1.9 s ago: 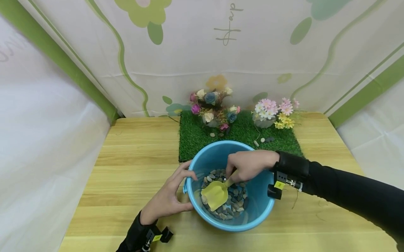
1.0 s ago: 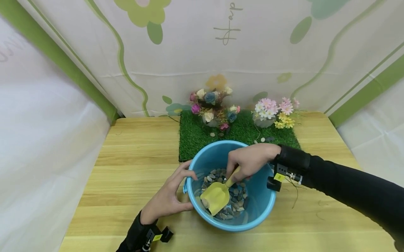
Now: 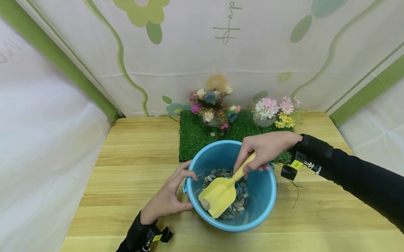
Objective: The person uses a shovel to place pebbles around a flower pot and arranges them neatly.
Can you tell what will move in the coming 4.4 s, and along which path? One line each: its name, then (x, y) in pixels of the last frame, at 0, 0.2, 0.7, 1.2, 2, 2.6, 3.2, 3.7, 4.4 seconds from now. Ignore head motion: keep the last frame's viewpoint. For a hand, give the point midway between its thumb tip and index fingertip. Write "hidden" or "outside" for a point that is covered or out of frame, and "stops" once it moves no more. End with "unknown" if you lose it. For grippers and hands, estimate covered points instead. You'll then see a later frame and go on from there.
yellow plastic shovel: (227, 185) (228, 185) (231, 173) (227, 137) (223, 134) (226, 136) (226, 136) (227, 135) (228, 127)
tan pebble: (205, 204) (205, 204) (202, 187) (199, 134) (202, 131) (208, 135) stops
right hand: (241, 174) (243, 173) (247, 161) (245, 133) (237, 132) (236, 135) (235, 134) (238, 132) (244, 126)

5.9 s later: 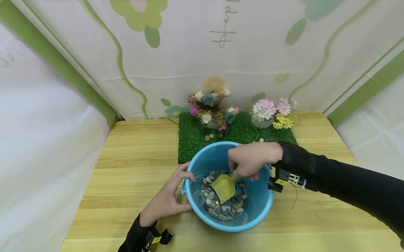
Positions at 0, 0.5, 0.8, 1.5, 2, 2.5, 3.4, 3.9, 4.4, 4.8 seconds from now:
yellow plastic shovel: (230, 181) (228, 182) (227, 184) (223, 188) (221, 188) (222, 187) (225, 191) (227, 191) (223, 191) (224, 190)
small white pebble: hidden hidden hidden (208, 202) (206, 206) (206, 206) (207, 209) (212, 213) stops
right hand: (236, 182) (236, 181) (236, 182) (230, 183) (226, 180) (228, 179) (230, 184) stops

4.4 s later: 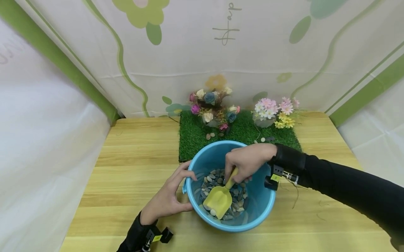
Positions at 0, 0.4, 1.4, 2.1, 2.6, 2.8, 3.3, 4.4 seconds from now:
yellow plastic shovel: (225, 191) (226, 190) (227, 184) (232, 174) (225, 143) (226, 132) (224, 133) (221, 136)
gray pebble: (206, 206) (207, 208) (206, 206) (206, 194) (198, 147) (199, 132) (201, 132) (204, 137)
small white pebble: (213, 211) (214, 214) (213, 215) (214, 197) (204, 153) (203, 139) (203, 138) (203, 141)
right hand: (230, 184) (231, 182) (238, 170) (244, 160) (243, 135) (243, 127) (238, 129) (230, 131)

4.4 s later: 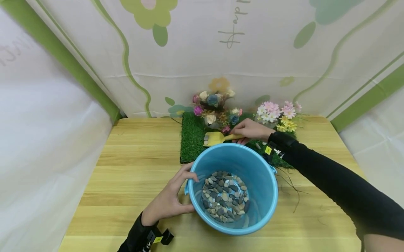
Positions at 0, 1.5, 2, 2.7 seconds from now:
yellow plastic shovel: (223, 138) (256, 145) (272, 154) (275, 166)
right hand: (232, 133) (274, 147) (289, 163) (288, 180)

